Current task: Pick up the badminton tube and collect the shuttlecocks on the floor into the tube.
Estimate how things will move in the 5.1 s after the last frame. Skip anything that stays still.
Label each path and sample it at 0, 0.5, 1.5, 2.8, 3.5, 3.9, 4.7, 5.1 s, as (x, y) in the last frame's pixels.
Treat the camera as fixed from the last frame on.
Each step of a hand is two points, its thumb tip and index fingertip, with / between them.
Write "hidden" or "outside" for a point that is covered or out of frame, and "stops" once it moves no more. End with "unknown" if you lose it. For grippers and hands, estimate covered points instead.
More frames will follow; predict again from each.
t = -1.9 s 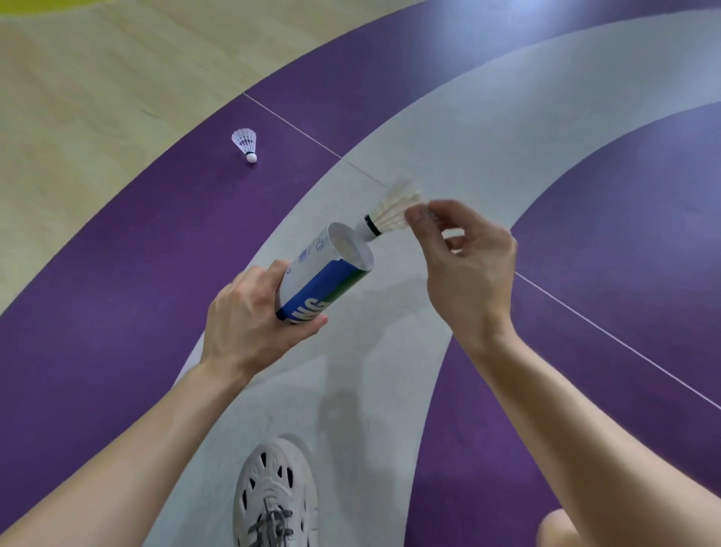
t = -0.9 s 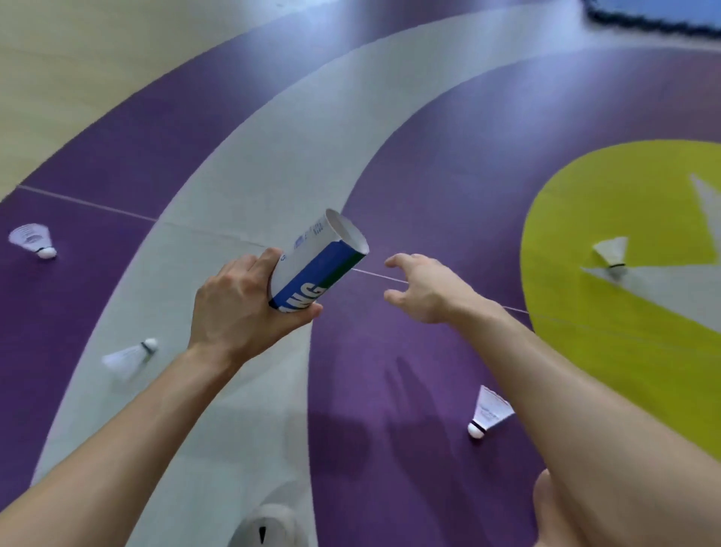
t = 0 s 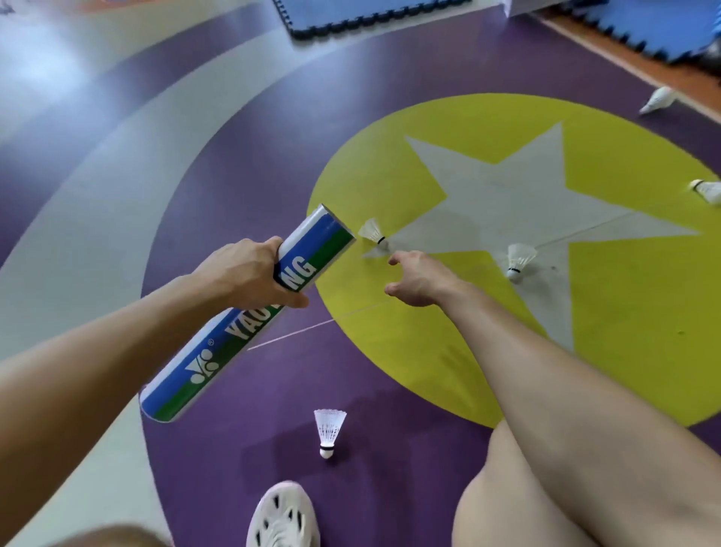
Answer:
blue, green and white badminton tube: (254, 310) (287, 285) (259, 254) (393, 244) (403, 250) (393, 247) (364, 239) (407, 224)
white feather shuttlecock: (518, 261) (518, 261) (518, 261) (518, 261) (506, 270) (476, 190) hidden hidden
left hand: (307, 300)/(287, 265) (334, 277)/(315, 249) (288, 243)/(267, 223) (422, 254)/(411, 219) (428, 262)/(417, 226) (423, 255)/(408, 224) (388, 252)/(380, 214) (431, 239)/(420, 207)
right hand: (389, 285)/(390, 257) (399, 273)/(402, 247) (369, 215)/(368, 219) (498, 228)/(493, 228) (509, 272)/(518, 260) (487, 192)/(489, 195) (406, 214)/(403, 209) (517, 224)/(520, 215)

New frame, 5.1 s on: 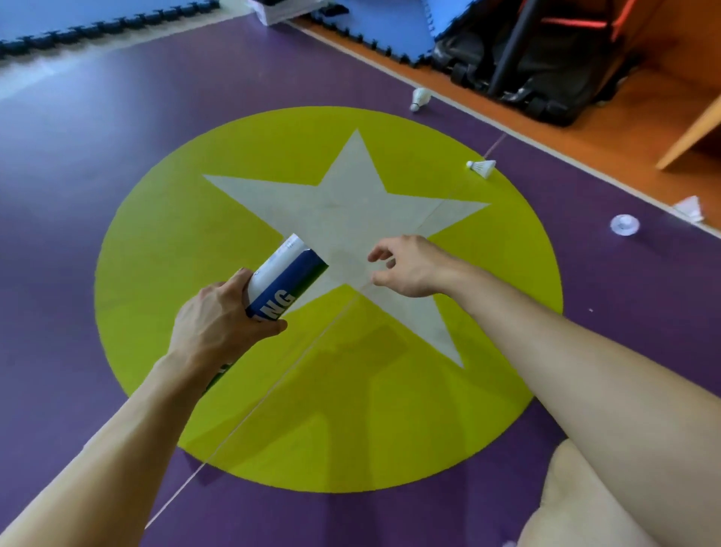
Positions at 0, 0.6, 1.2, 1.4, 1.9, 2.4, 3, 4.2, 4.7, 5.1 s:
blue, green and white badminton tube: (250, 316) (437, 295) (478, 161) outside hidden outside outside outside outside outside
white feather shuttlecock: (420, 99) (420, 99) (420, 99) (420, 99) (420, 99) (420, 99) (420, 99) outside hidden hidden
left hand: (288, 323)/(257, 288) (485, 314)/(445, 270) (559, 165)/(491, 119) outside unknown
right hand: (372, 276)/(369, 260) (564, 339)/(563, 302) (604, 311)/(599, 289) outside outside outside outside outside outside outside

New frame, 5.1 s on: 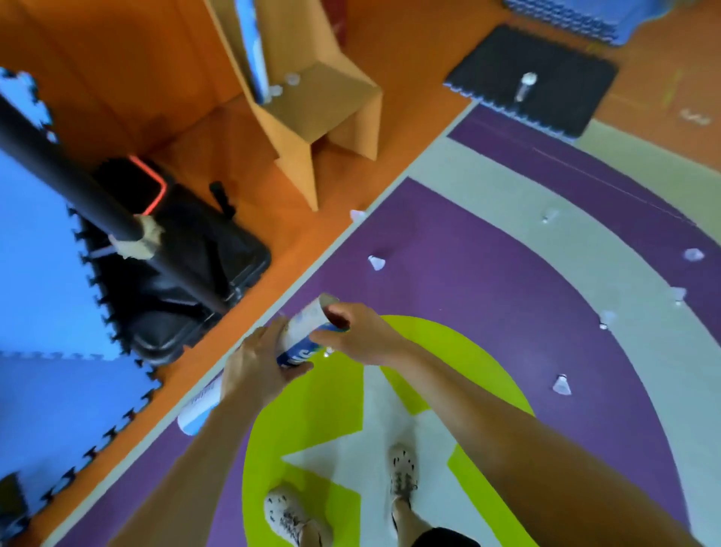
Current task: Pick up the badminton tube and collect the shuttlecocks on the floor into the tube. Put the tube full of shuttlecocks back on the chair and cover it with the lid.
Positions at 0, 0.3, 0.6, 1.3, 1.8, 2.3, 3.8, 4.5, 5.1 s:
blue, green and white badminton tube: (261, 363) (352, 315) (420, 262) (508, 238) (602, 349) (688, 439) (385, 127) (330, 73) (288, 63)
left hand: (315, 365)/(289, 319) (401, 324)/(376, 285) (451, 283)/(431, 246) (527, 269)/(525, 236) (627, 382)/(630, 346) (719, 485)/outside (405, 120)/(379, 113) (342, 66)/(321, 64) (299, 61)/(279, 61)
right hand: (314, 334)/(336, 334) (463, 287)/(457, 285) (536, 320)/(532, 316) (596, 356)/(602, 358) (695, 525)/(702, 527) outside (469, 112)/(464, 112) (368, 54)/(363, 58) (301, 60)/(302, 61)

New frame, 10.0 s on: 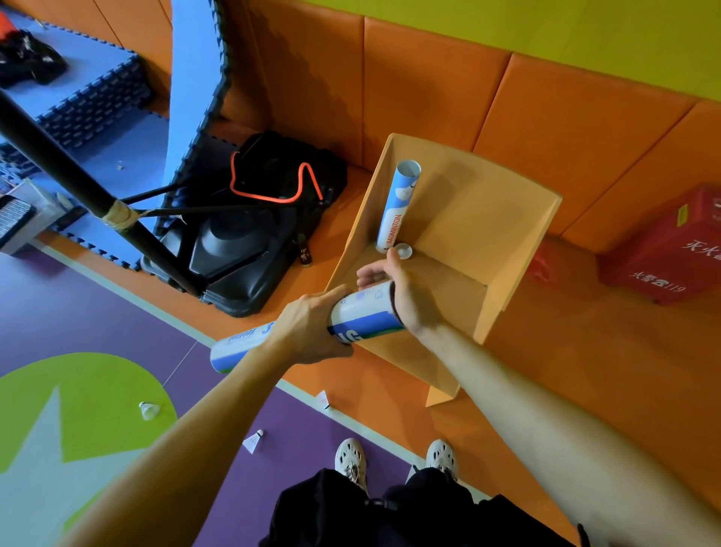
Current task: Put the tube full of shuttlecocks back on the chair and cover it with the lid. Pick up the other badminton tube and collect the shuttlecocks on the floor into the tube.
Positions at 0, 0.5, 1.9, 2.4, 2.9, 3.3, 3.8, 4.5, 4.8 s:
blue, green and white badminton tube: hidden (321, 305) (456, 245) (469, 242) stops
light blue badminton tube: (398, 206) (398, 206) (398, 206) (404, 200) (365, 225) (366, 241) (337, 264) (301, 355) (280, 435)
clear round tube lid: hidden (399, 279) (471, 203) (479, 200) (479, 200) (479, 200) (479, 200) (479, 200) hidden
white round tube lid: (403, 250) (403, 250) (403, 250) (403, 250) (403, 250) (403, 250) (397, 255) (350, 292) (325, 343)

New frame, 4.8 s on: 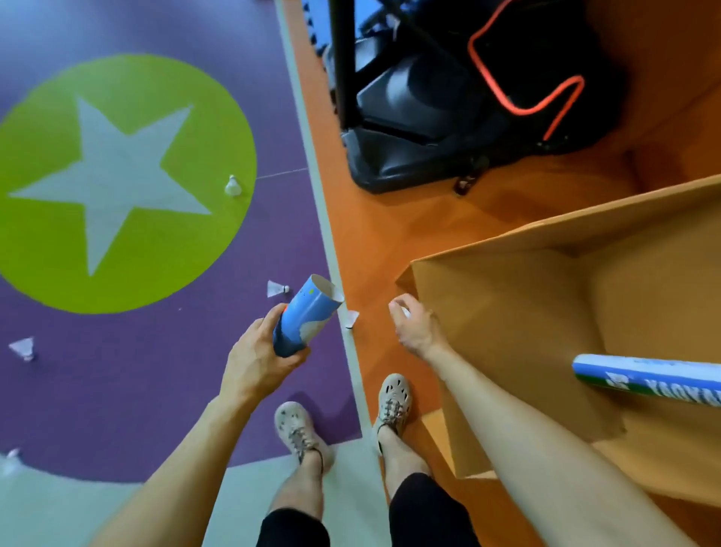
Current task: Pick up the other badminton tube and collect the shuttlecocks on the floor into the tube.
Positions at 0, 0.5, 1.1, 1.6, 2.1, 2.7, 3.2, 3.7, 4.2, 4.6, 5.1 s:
light blue badminton tube: (287, 336) (265, 372) (260, 358) (286, 322) (292, 325) (227, 369) (227, 370) (249, 339) (296, 315) (299, 320) (243, 325)
white round tube lid: (404, 312) (359, 327) (358, 314) (357, 305) (355, 332) (311, 312) (272, 294) (304, 307) (362, 324) (341, 317) (312, 308)
white plastic shuttlecock: (277, 289) (277, 289) (277, 289) (277, 289) (277, 289) (272, 291) (255, 294) hidden hidden hidden hidden
white plastic shuttlecock: (350, 319) (350, 319) (350, 319) (350, 319) (350, 319) (350, 319) (350, 319) (350, 319) (350, 319) (367, 367) (313, 302)
left hand: (308, 349)/(288, 306) (293, 366)/(282, 337) (281, 349)/(269, 330) (313, 319)/(310, 299) (322, 320)/(317, 300) (249, 349)/(230, 335) (249, 350)/(231, 336) (271, 327)/(252, 311) (308, 323)/(306, 300) (313, 330)/(320, 310) (258, 332)/(249, 308)
right hand: (392, 302)/(389, 311) (352, 331)/(352, 325) (341, 316)/(345, 313) (351, 316)/(354, 313) (351, 343)/(352, 338) (285, 297)/(268, 288) (261, 293)/(262, 293) (290, 306)/(289, 303) (352, 333)/(353, 330) (354, 376)/(367, 360) (302, 321)/(310, 316)

